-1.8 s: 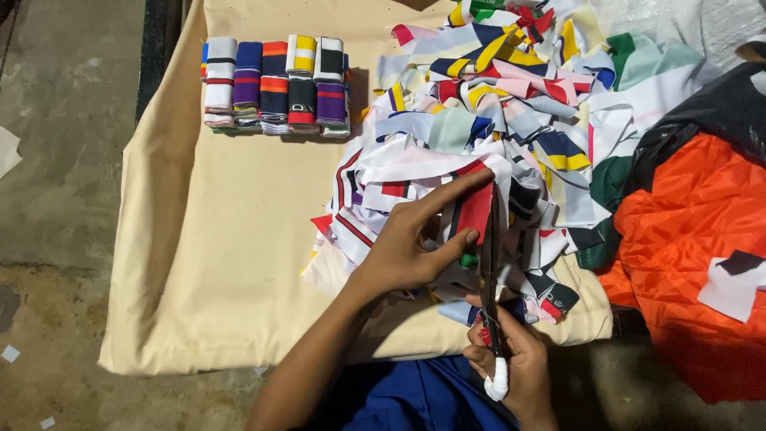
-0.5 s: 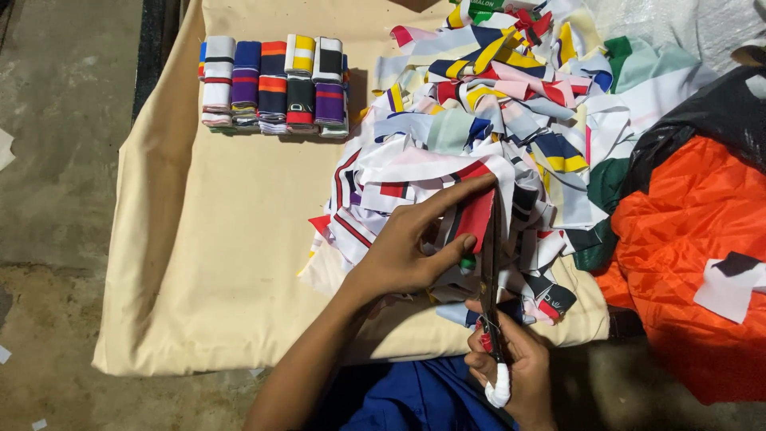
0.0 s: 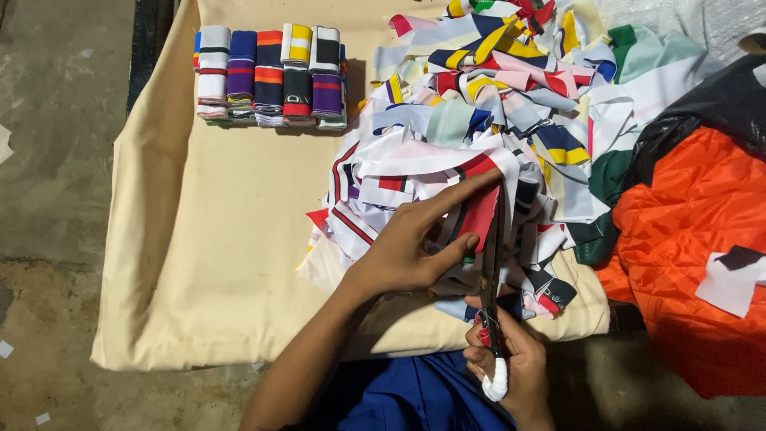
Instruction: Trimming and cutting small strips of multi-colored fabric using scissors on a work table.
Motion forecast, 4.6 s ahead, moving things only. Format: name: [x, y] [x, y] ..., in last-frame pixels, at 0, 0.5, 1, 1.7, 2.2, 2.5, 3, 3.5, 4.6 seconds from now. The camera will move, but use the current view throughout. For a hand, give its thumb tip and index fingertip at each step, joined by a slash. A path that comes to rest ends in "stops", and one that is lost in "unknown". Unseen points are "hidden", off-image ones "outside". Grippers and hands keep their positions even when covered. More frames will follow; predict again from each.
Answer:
large scissors with white-wrapped handle: [490, 287] [491, 289] [494, 292] [562, 230] [529, 254] [531, 241] [520, 233] [515, 213] [517, 226]
white fabric strip with red and black stripes: [478, 213] [480, 215] [471, 208] [453, 204] [465, 225] [474, 230] [441, 158] [461, 192] [465, 221]
left hand: [475, 238]/[493, 175] [476, 243]/[499, 180] [472, 226]/[488, 166] [447, 196]/[460, 174] [469, 220]/[480, 201] [477, 244]/[499, 192] [485, 152]/[496, 134] [463, 268]/[480, 244] [467, 314]/[479, 258]
right hand: [462, 344]/[468, 301] [465, 348]/[469, 301] [474, 357]/[469, 311] [542, 288]/[575, 241] [529, 299]/[541, 254] [528, 293]/[527, 270] [537, 283]/[515, 231] [512, 294]/[515, 219] [468, 301]/[461, 295]

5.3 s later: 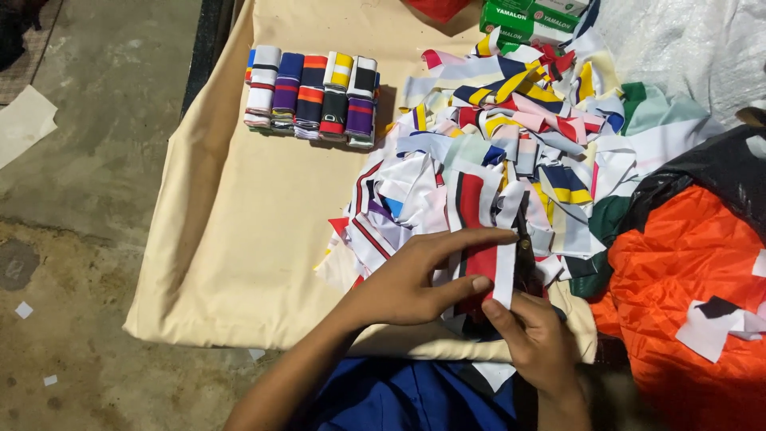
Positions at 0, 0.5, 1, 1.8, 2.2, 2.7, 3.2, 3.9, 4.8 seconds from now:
large scissors with white-wrapped handle: [524, 250] [524, 250] [524, 250] [525, 270] [532, 270] [554, 291] [528, 303] [498, 326] [492, 326]
white fabric strip with red and black stripes: [479, 249] [472, 236] [471, 232] [473, 229] [473, 236] [476, 232] [474, 231] stops
left hand: [485, 282]/[514, 238] [474, 272]/[487, 257] [465, 260]/[476, 255] [467, 265]/[479, 246] [468, 276]/[476, 266] [471, 273]/[478, 245] [472, 258]/[479, 232] [465, 233]/[467, 205] [470, 245]/[475, 211]
right hand: [490, 303]/[485, 321] [486, 290]/[484, 311] [507, 277]/[500, 271] [506, 309]/[542, 265] [522, 320]/[540, 290] [537, 357]/[569, 309] [500, 365]/[531, 324] [480, 396]/[479, 324] [480, 405]/[475, 348]

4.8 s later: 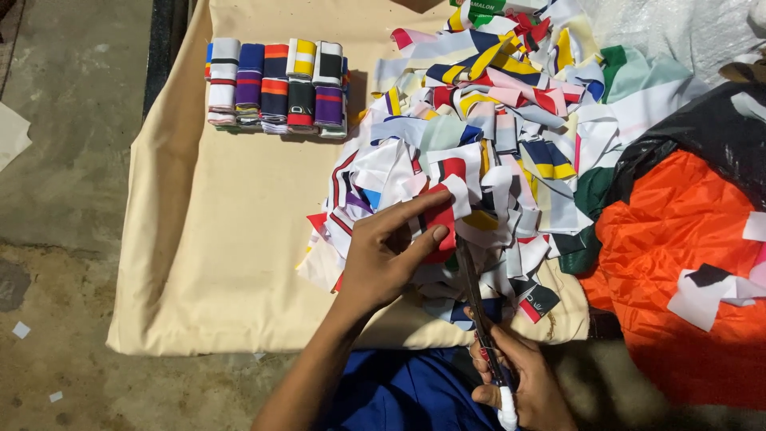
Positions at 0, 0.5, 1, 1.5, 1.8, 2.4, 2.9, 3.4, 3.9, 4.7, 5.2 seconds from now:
large scissors with white-wrapped handle: [478, 311] [474, 308] [472, 309] [473, 311] [475, 308] [470, 299] [477, 295] [474, 294] [478, 297] stops
white fabric strip with red and black stripes: [443, 215] [444, 220] [444, 222] [443, 223] [446, 221] [442, 216] [452, 211] [450, 211] [452, 213] [455, 220] [458, 220]
left hand: [443, 232]/[446, 196] [448, 240]/[449, 205] [448, 240]/[444, 201] [447, 244]/[446, 205] [453, 246]/[454, 210] [448, 240]/[449, 203] [461, 236]/[459, 196] [461, 239]/[456, 195] [464, 249]/[460, 199] [466, 256]/[464, 207] [467, 259]/[467, 207]
right hand: [468, 392]/[463, 335] [460, 383]/[465, 312] [454, 381]/[458, 316] [456, 382]/[461, 318] [459, 379]/[463, 313] [454, 370]/[460, 310] [459, 360]/[466, 309] [456, 359]/[465, 306] [458, 362]/[468, 309] stops

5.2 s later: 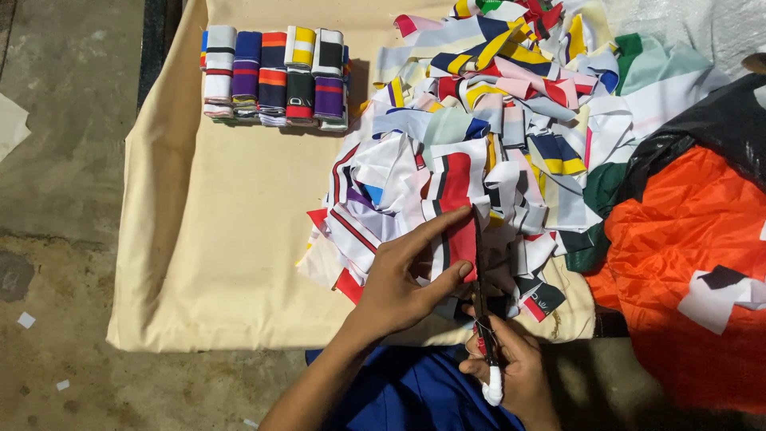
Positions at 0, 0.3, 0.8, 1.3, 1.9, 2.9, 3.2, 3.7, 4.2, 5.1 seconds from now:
large scissors with white-wrapped handle: [481, 300] [481, 301] [481, 301] [480, 303] [482, 302] [481, 301] [483, 305] [503, 307] [512, 299] [525, 301]
white fabric strip with red and black stripes: [458, 224] [457, 221] [457, 224] [455, 226] [456, 227] [453, 228] [445, 213] [453, 215] [428, 204] [393, 186]
left hand: [467, 265]/[468, 211] [466, 265]/[465, 207] [466, 269]/[465, 210] [461, 270]/[461, 214] [463, 274]/[466, 215] [460, 278]/[458, 217] [449, 257]/[455, 216] [442, 256]/[449, 214] [427, 187]/[431, 170] [379, 173]/[370, 141]
right hand: [461, 367]/[470, 310] [459, 368]/[467, 313] [459, 369]/[469, 312] [461, 369]/[471, 310] [463, 376]/[468, 313] [462, 372]/[471, 314] [467, 380]/[470, 312] [484, 376]/[488, 309] [491, 369]/[497, 305] [506, 365]/[511, 306]

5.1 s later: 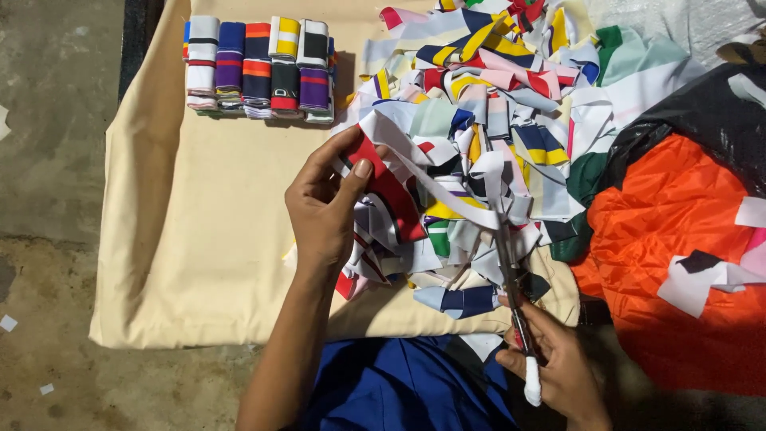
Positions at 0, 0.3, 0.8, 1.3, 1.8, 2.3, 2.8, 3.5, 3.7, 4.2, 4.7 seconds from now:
large scissors with white-wrapped handle: [512, 291] [482, 357] [485, 309] [472, 312] [476, 309] [470, 307] stops
white fabric strip with red and black stripes: [381, 176] [388, 173] [415, 188] [417, 193] [428, 199] stops
left hand: [366, 162]/[357, 131] [388, 175]/[373, 133] [418, 211]/[421, 187] [427, 218]/[428, 198] [442, 232]/[441, 205] [444, 244]/[436, 207] [445, 247]/[435, 208] stops
right hand: [495, 354]/[499, 297] outside/[495, 358] [495, 389]/[472, 317] [470, 393]/[459, 319] [473, 387]/[460, 314] [456, 381]/[459, 312] [453, 377]/[459, 307] [453, 372]/[462, 304] stops

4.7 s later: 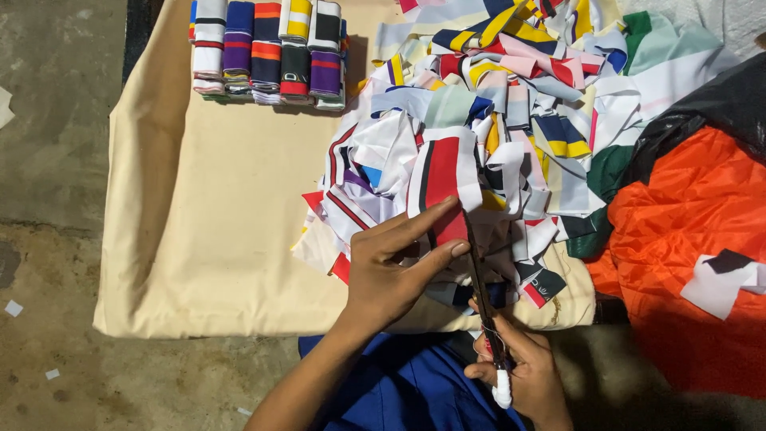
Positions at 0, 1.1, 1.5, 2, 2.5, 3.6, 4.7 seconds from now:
white fabric strip with red and black stripes: [444, 196] [450, 202] [449, 203] [455, 205] [444, 216] [431, 214] [433, 221]
left hand: [463, 245]/[449, 201] [469, 256]/[459, 207] [469, 257]/[459, 208] [474, 261]/[465, 210] [463, 264]/[451, 196] [443, 236]/[437, 198] [444, 244]/[438, 206]

